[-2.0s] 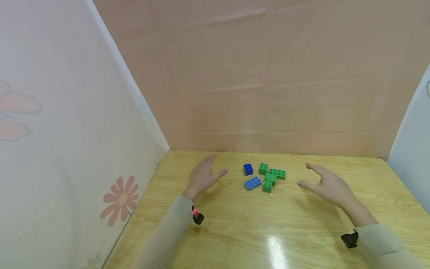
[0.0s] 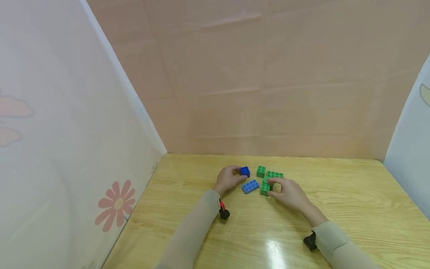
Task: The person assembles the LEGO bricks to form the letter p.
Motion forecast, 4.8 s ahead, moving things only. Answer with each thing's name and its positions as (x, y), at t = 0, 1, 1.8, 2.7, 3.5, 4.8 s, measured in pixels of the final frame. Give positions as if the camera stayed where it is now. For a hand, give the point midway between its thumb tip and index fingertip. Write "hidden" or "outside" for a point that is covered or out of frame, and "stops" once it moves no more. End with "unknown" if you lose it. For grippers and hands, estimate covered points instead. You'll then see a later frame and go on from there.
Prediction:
dark blue square brick: (245, 172) (239, 175) (238, 189) (255, 199) (263, 203) (263, 205)
green square brick: (265, 189) (269, 190) (276, 192) (275, 192) (267, 194) (263, 197)
left hand: (249, 175) (242, 179) (241, 193) (258, 204) (267, 206) (267, 205)
right hand: (272, 189) (276, 190) (283, 192) (283, 193) (274, 194) (268, 197)

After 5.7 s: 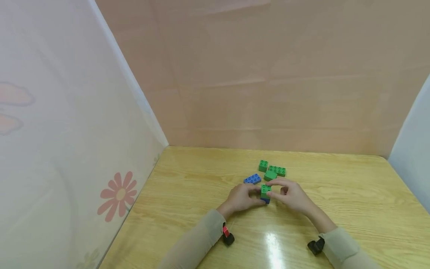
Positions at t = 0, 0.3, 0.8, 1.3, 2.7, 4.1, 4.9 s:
long green brick: (277, 170) (277, 170) (277, 170) (277, 170) (279, 169) (275, 178) (272, 187)
right hand: (271, 192) (272, 191) (279, 181) (286, 171) (286, 170) (283, 181) (279, 190)

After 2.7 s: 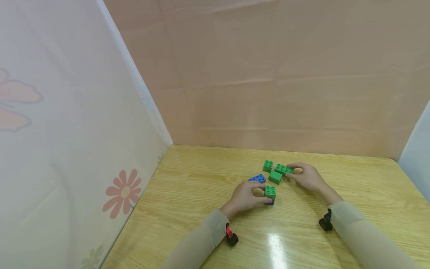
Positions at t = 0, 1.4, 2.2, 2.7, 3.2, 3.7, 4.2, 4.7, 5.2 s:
long green brick: (284, 170) (280, 179) (277, 188) stops
right hand: (291, 171) (288, 182) (284, 191) (283, 192) (283, 193) (285, 188) (284, 172) (280, 173) (277, 176)

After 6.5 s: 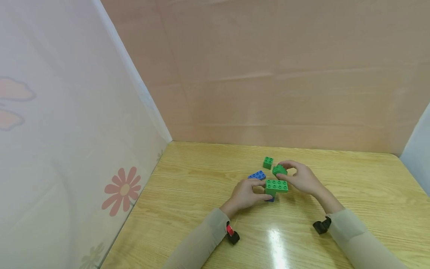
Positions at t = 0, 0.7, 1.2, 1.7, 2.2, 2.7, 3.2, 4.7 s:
green square brick: (280, 171) (276, 171) (271, 178) stops
right hand: (283, 171) (282, 173) (278, 180) (279, 181) (277, 183) (277, 183) (277, 183) (280, 161)

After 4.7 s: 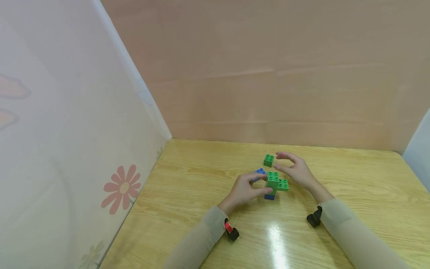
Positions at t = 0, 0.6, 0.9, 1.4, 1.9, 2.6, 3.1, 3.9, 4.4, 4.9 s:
green square brick: (269, 160) (269, 160) (269, 160) (270, 161) (275, 162) (281, 165) (287, 169) (289, 176) stops
right hand: (281, 160) (274, 158) (274, 161) (276, 162) (280, 163) (288, 165) (294, 169) (297, 178) (296, 180) (296, 181)

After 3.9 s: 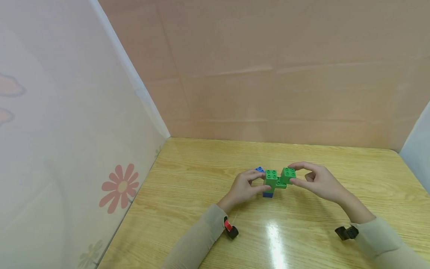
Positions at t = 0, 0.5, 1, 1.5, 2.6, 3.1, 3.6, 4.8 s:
right hand: (296, 176) (296, 178) (295, 180) (295, 180) (300, 174) (299, 160) (281, 162) (264, 171)

